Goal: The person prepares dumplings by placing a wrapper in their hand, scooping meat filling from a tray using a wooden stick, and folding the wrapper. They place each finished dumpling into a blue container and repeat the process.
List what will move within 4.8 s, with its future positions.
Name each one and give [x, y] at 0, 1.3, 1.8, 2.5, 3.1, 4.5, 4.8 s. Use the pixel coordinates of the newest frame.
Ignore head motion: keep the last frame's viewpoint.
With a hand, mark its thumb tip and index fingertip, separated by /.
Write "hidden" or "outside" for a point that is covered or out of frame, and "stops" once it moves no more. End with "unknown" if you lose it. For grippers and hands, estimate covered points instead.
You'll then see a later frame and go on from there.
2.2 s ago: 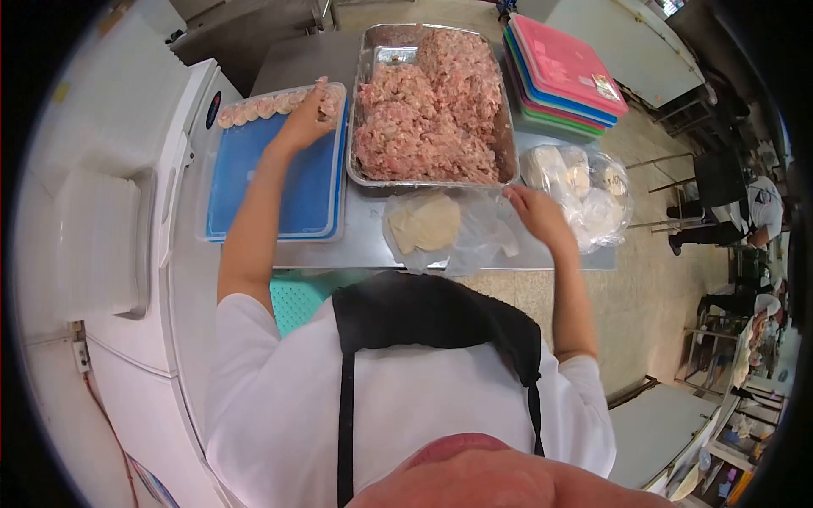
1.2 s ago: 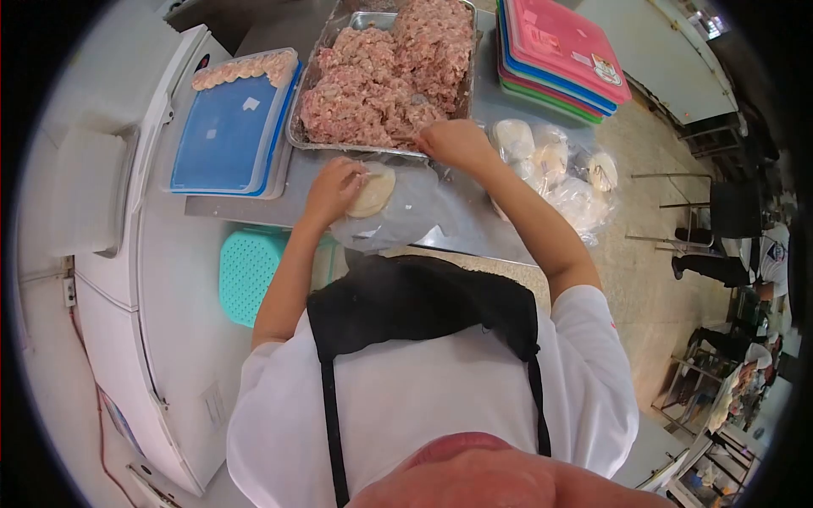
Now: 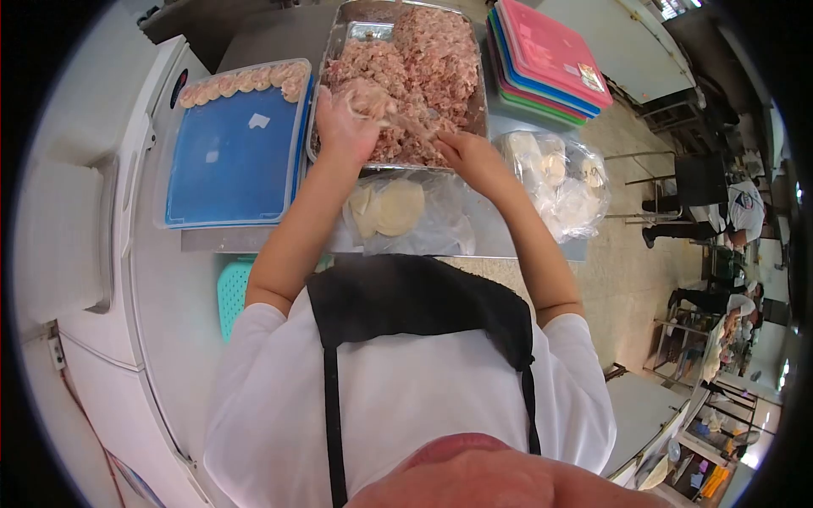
wooden spreading stick: [417, 131] [458, 131] [475, 116] [501, 110] [452, 131] [451, 165] [461, 136]
dumpling wrapper / meat dumpling: [361, 104] [415, 128] [405, 112] [443, 105] [399, 117] [279, 89] [276, 93]
left hand: [323, 85]/[365, 76] [432, 144]/[430, 114] [421, 129]/[411, 86] [468, 126]/[461, 98] [421, 141]/[421, 105] [285, 96]/[276, 52] [263, 97]/[263, 62]
right hand: [438, 146]/[439, 143] [482, 144]/[467, 127] [492, 128]/[484, 123] [533, 128]/[525, 112] [498, 155]/[493, 136] [467, 203]/[467, 191] [491, 144]/[502, 150]

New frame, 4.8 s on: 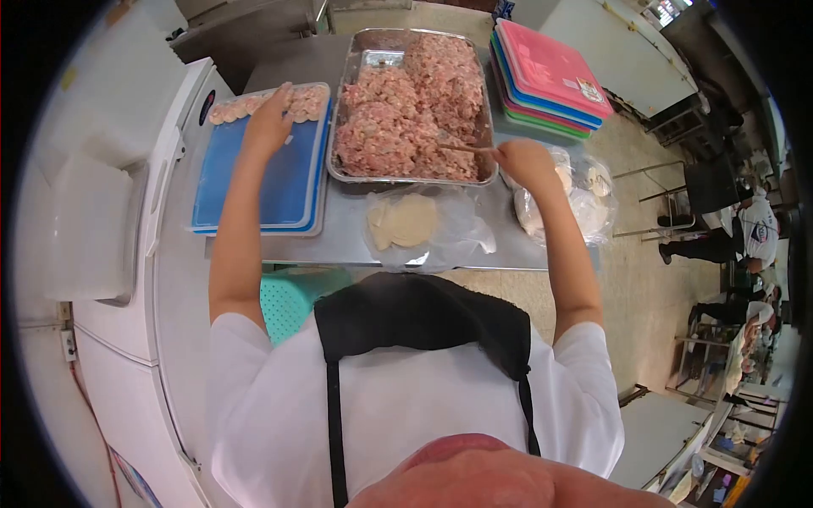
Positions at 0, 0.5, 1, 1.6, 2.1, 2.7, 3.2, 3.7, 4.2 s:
wooden spreading stick: [467, 149] [458, 169] [464, 173] [428, 119] [415, 126] [446, 132] [446, 126] [450, 146] [455, 155]
dumpling wrapper / meat dumpling: [412, 220] [419, 214] [401, 191] [404, 118] [368, 123] [402, 123] [379, 132] [412, 140] [381, 131]
left hand: [287, 115]/[288, 84] [420, 223]/[423, 206] [399, 184]/[397, 184] [365, 95]/[403, 85] [329, 100]/[372, 92] [420, 137]/[425, 90] [397, 141]/[384, 124] [434, 162]/[433, 126] [398, 151]/[383, 118]
right hand: [495, 154]/[506, 161] [475, 168]/[480, 168] [475, 178]/[482, 179] [451, 144]/[445, 135] [461, 146]/[460, 136] [482, 150]/[470, 149] [480, 143]/[475, 131] [487, 160]/[475, 151] [481, 165]/[480, 158]

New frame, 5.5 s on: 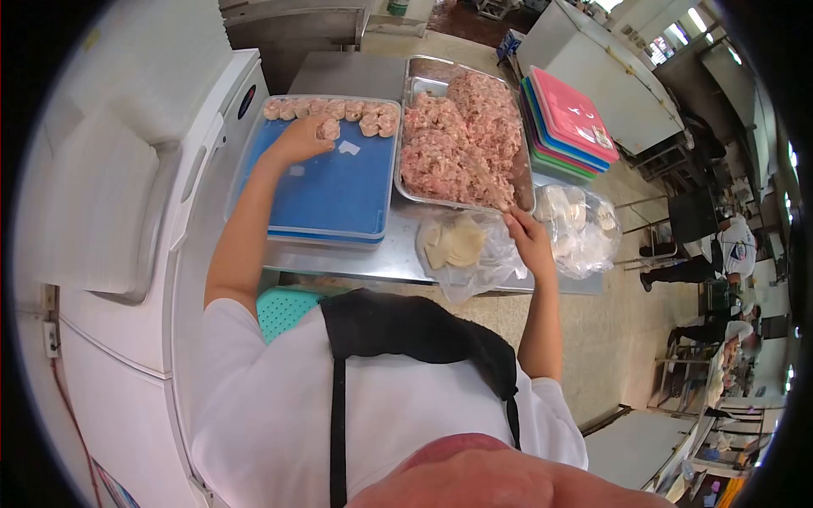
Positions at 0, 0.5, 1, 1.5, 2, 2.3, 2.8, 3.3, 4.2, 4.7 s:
wooden spreading stick: [500, 197] [524, 210] [521, 200] [503, 175] [513, 189] [493, 196] [471, 196] [497, 175] [532, 169] [514, 166]
dumpling wrapper / meat dumpling: [329, 130] [351, 122] stops
dumpling wrapper / meat dumpling: hidden [462, 244] [462, 244] [465, 241] [443, 215] [446, 241] [430, 228] [444, 162] [483, 161] [452, 165]
left hand: [335, 151]/[330, 124] [354, 128]/[349, 88] [395, 136]/[393, 104] [481, 241]/[480, 228] [456, 200]/[457, 201] [463, 230]/[458, 230] [434, 216]/[439, 215] [422, 136]/[448, 134] [508, 173]/[505, 125] [486, 183]/[473, 162]
right hand: [507, 218]/[505, 210] [533, 243]/[527, 238] [540, 203]/[543, 204] [522, 183]/[524, 184] [527, 200]/[527, 201] [511, 203]/[514, 207] [481, 194]/[479, 197] [516, 192]/[515, 182] [561, 187]/[546, 190] [529, 177]/[521, 165]

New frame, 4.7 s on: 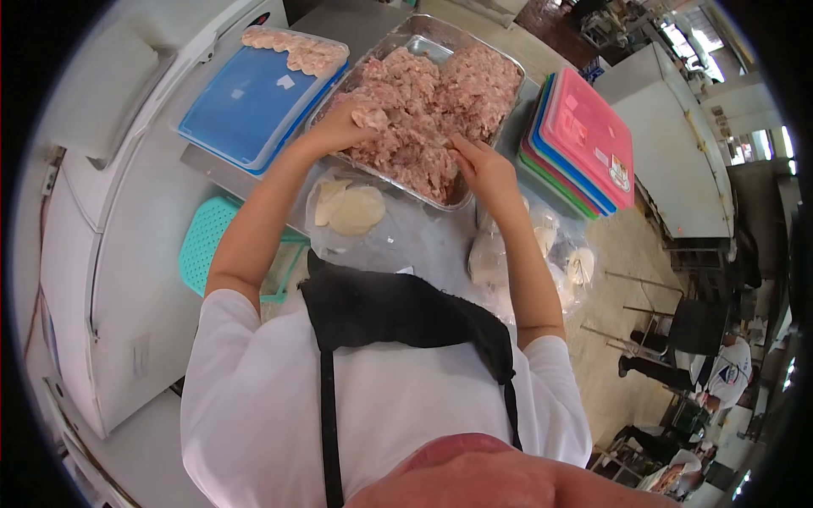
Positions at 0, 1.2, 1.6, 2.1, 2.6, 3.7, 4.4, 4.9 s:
wooden spreading stick: [436, 137] [392, 158] [384, 130] [295, 103] [267, 76] [391, 199] [407, 182] [431, 182]
dumpling wrapper / meat dumpling: [368, 119] [329, 90] [308, 99] [280, 97] [239, 85] [284, 55] stops
left hand: [382, 145]/[386, 119] [346, 108]/[351, 77] [317, 116]/[325, 93] [281, 123]/[292, 99] [241, 105]/[254, 81] [288, 57]/[292, 24] [263, 59]/[278, 25] [367, 221]/[379, 202]
right hand: [452, 156]/[449, 139] [415, 171]/[430, 178] [400, 153]/[402, 161] [325, 126]/[332, 112] [279, 97]/[293, 82] [383, 231]/[388, 222] [425, 193]/[428, 195] [448, 192]/[451, 194]

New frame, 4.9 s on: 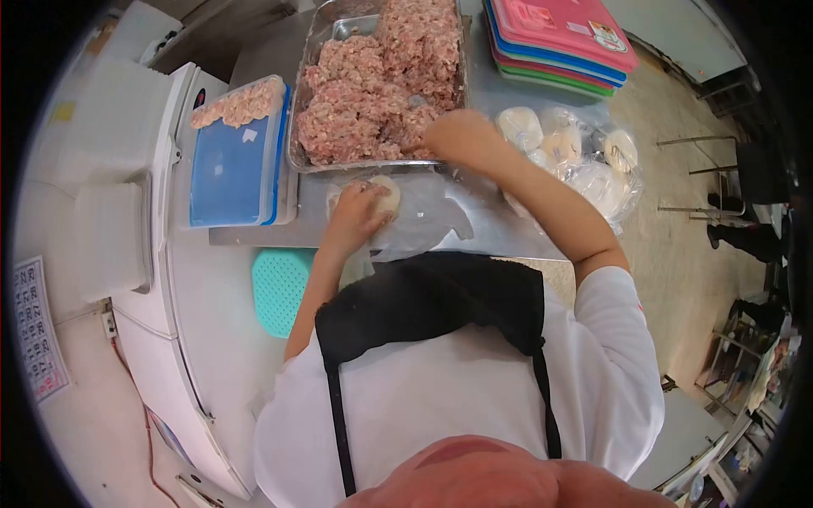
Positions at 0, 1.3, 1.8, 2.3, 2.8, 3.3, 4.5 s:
wooden spreading stick: [418, 145] [334, 158] [332, 130] [332, 132] [383, 97] [377, 104] [361, 98]
dumpling wrapper / meat dumpling: [380, 197] [329, 202] [310, 156] [310, 127] [321, 102] [346, 103] [305, 121]
left hand: [383, 211]/[384, 189] [309, 199]/[319, 190] [268, 149]/[300, 132] [255, 126]/[305, 103] [283, 93]/[317, 78] [376, 115]/[377, 78] [324, 139]/[313, 105]
right hand: [439, 145]/[444, 145] [349, 163]/[355, 161] [342, 142]/[346, 133] [374, 156]/[368, 141] [416, 114]/[407, 96] [425, 126]/[415, 107] [420, 115]/[416, 91]

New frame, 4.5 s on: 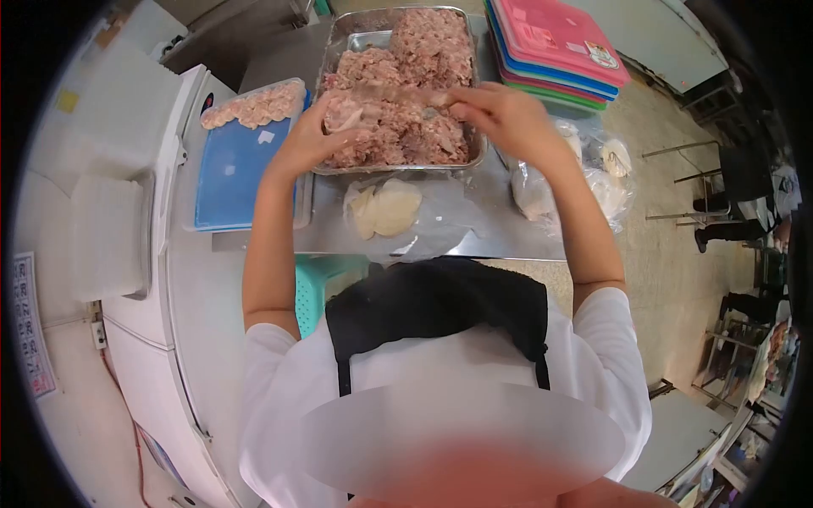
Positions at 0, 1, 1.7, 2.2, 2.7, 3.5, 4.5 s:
wooden spreading stick: [406, 95] [382, 144] [418, 172] [413, 160] [414, 154] [377, 118] [371, 92]
dumpling wrapper / meat dumpling: [343, 116] [224, 141] [235, 121] stops
dumpling wrapper / meat dumpling: hidden hidden [394, 209] [394, 209] [401, 204] [339, 153] [326, 110]
left hand: [364, 133]/[351, 101] [231, 151]/[221, 130] [233, 130]/[218, 101] [269, 146]/[263, 128] [403, 209]/[401, 199] [317, 146]/[329, 136] [297, 94]/[329, 81]
right hand: [462, 114]/[456, 94] [398, 179]/[407, 168] [430, 188]/[438, 189] [441, 158]/[447, 160] [428, 155]/[439, 155] [397, 124]/[398, 128] [410, 111]/[406, 99]

